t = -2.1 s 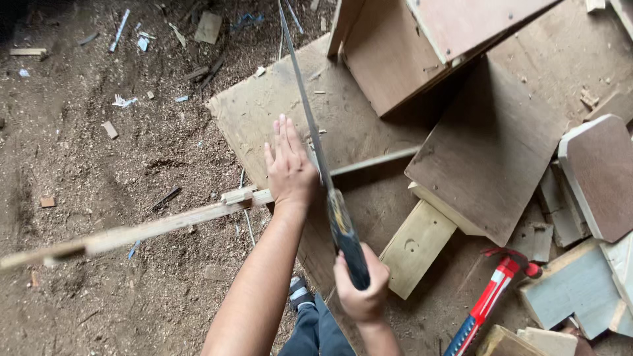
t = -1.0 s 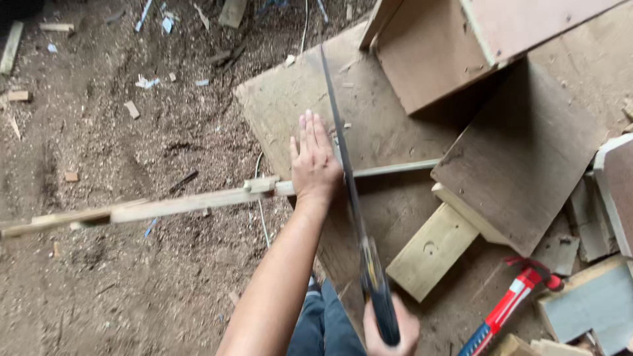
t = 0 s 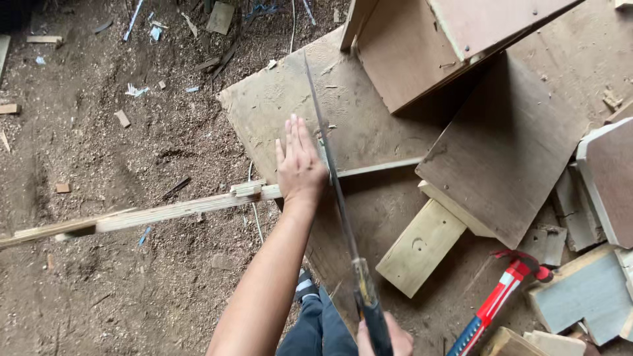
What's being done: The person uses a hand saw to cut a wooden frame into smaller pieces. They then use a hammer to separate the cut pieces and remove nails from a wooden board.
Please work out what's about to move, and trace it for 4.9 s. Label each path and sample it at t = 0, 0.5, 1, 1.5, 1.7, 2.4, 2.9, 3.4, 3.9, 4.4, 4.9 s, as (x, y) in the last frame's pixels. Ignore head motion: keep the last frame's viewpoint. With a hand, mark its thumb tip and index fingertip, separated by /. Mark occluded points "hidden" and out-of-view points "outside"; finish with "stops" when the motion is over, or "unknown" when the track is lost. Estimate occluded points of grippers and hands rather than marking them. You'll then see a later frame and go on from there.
hand saw with black and orange handle: (346, 222) (346, 220) (343, 210) (338, 191) (339, 182) (343, 214) (336, 193) (336, 183) (327, 168) (330, 174) (334, 169)
wooden frame with cross pieces: (198, 206) (196, 205) (197, 204) (200, 213) (199, 205) (199, 212) (199, 218) (201, 215) (200, 219) (199, 219) (199, 200)
short reddish wooden strip: (379, 167) (378, 163) (376, 164) (380, 170) (383, 163) (381, 162) (381, 170) (386, 159) (383, 155) stops
right hand: (361, 306)/(367, 296) (367, 306)/(368, 296) (366, 297)/(370, 288) (356, 279)/(362, 270) (359, 283)/(362, 281) (365, 292)/(369, 285) (359, 281)/(362, 276) (352, 274)/(355, 276) (347, 260)/(352, 262) (352, 263)/(355, 265) (353, 260)/(356, 261)

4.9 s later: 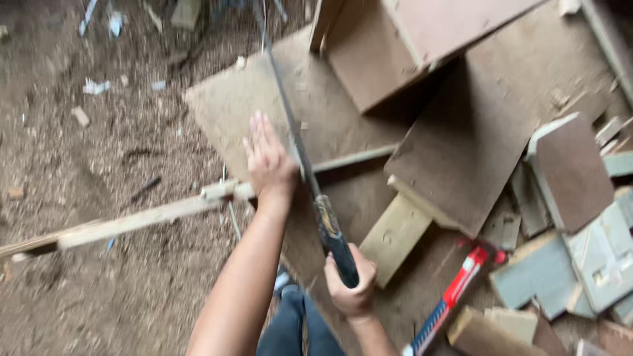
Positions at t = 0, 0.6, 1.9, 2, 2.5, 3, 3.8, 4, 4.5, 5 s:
hand saw with black and orange handle: (309, 173) (317, 220) (306, 182) (320, 227) (319, 203) (328, 214) (360, 206) (382, 195) (347, 207) (347, 207)
wooden frame with cross pieces: (173, 211) (170, 219) (167, 210) (165, 225) (165, 210) (153, 219) (106, 207) (126, 208) (188, 212) (242, 202)
short reddish wooden strip: (354, 158) (347, 161) (349, 147) (350, 160) (362, 162) (321, 220) stops
left hand: (280, 147)/(261, 119) (274, 148)/(260, 121) (271, 144)/(252, 115) (272, 150)/(259, 118) (276, 154)/(269, 124) (282, 151)/(267, 123) (294, 189)/(294, 163) (297, 188)/(299, 165) (302, 179)/(297, 156) (253, 216)/(256, 191)
right hand: (331, 261)/(333, 261) (342, 296)/(346, 287) (328, 269)/(333, 272) (344, 291)/(348, 287) (341, 287)/(346, 284) (353, 311)/(362, 297) (393, 308)/(412, 300) (419, 290)/(464, 282) (460, 321)/(496, 308) (259, 241)/(296, 204)

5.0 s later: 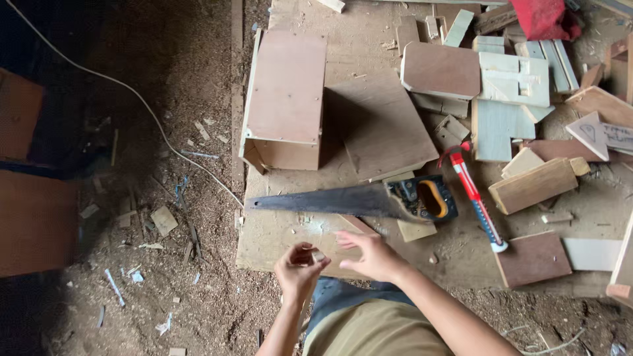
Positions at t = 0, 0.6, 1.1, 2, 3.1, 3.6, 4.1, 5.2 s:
wooden frame with cross pieces: (315, 259) (278, 308) (213, 326) (333, 218) (426, 205) (408, 230) (425, 265) (414, 264)
left hand: (326, 258)/(313, 248) (266, 344)/(252, 315) outside (286, 235)/(289, 220) (409, 285)/(383, 217) (397, 269)/(379, 219) (417, 296)/(412, 244) (404, 286)/(381, 272)
right hand: (343, 262)/(336, 231) (257, 339)/(263, 319) outside/(280, 294) (351, 254)/(356, 231) (365, 247)/(367, 242) (416, 279)/(435, 205) (458, 244)/(491, 247) (474, 236)/(494, 223)

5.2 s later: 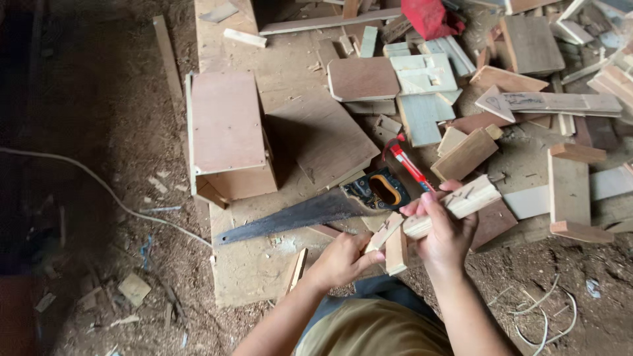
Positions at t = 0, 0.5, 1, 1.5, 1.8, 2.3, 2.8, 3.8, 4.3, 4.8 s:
hand saw with black and orange handle: (324, 208) (324, 208) (324, 208) (324, 208) (324, 208) (324, 208) (417, 163) (412, 194) (448, 173) (425, 186)
wooden frame with cross pieces: (396, 237) (316, 247) (313, 252) (311, 255) (315, 249) (306, 255) (286, 267) (286, 267) (289, 260) (283, 260)
left hand: (388, 255)/(369, 251) (346, 252)/(341, 243) (339, 258)/(330, 244) (321, 264)/(321, 244) (309, 258)/(317, 239) (369, 247)/(370, 233) (386, 215)/(382, 196) (388, 230)/(384, 224) (392, 274)/(389, 267) (339, 263)/(333, 240)
right hand: (429, 193)/(442, 179) (402, 204)/(406, 207) (393, 228)/(392, 232) (393, 238)/(391, 244) (394, 252)/(391, 249) (403, 249)/(399, 252) (417, 227)/(413, 225) (378, 241)/(379, 219) (407, 231)/(405, 230) (422, 228)/(424, 227)

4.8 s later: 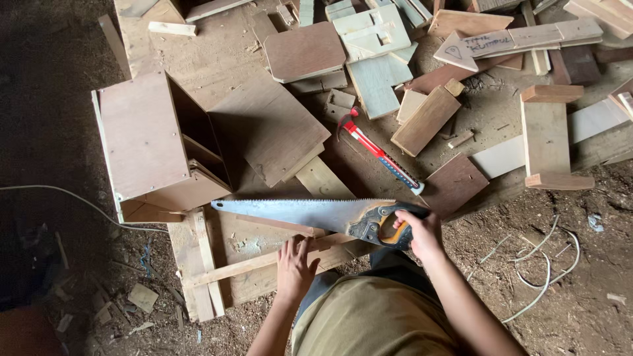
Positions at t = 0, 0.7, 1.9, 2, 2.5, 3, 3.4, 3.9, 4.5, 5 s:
hand saw with black and orange handle: (331, 217) (321, 214) (315, 214) (318, 212) (318, 211) (319, 214) (277, 215) (252, 220) (260, 224) (275, 243)
wooden frame with cross pieces: (267, 259) (267, 262) (297, 246) (295, 247) (285, 249) (253, 268) (253, 260) (193, 271) (251, 311) (222, 260)
left hand: (317, 260)/(307, 238) (315, 253)/(307, 236) (278, 251)/(275, 254) (278, 253)/(273, 257) (269, 260)/(260, 258) (242, 273)/(232, 270) (251, 260)/(234, 259) (193, 279)/(168, 287) (250, 308)/(252, 292) (210, 270)/(219, 265)
right hand: (398, 213)/(401, 210) (410, 222)/(391, 217) (387, 224)/(391, 218) (387, 220)/(388, 216) (393, 220)/(393, 219) (392, 221)/(391, 218) (353, 232)/(356, 230) (330, 241)/(333, 238) (336, 244)/(340, 245) (331, 254)/(339, 255)

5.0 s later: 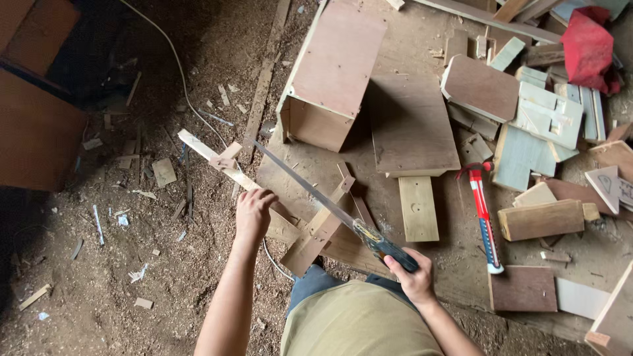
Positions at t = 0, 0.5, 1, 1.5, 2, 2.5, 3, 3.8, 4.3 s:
hand saw with black and orange handle: (341, 215) (332, 216) (340, 218) (337, 214) (343, 230) (349, 217) (352, 227) (373, 237) (365, 223)
wooden frame with cross pieces: (262, 198) (259, 198) (267, 194) (263, 192) (250, 200) (260, 204) (285, 211) (282, 200) (304, 187)
left hand: (268, 197)/(275, 199) (275, 198)/(244, 198) (298, 214)/(272, 201) (274, 194)/(240, 182) (265, 198)/(245, 194) (285, 200)/(268, 193) (305, 197)/(306, 201) (294, 177)/(299, 192) (318, 177)/(315, 179)
right hand: (389, 256)/(391, 261) (379, 261)/(384, 259) (376, 269)/(383, 269) (376, 263)/(381, 261) (393, 263)/(399, 263) (403, 255)/(403, 254) (401, 261)/(401, 259) (419, 276)/(419, 268) (398, 256)/(397, 250)

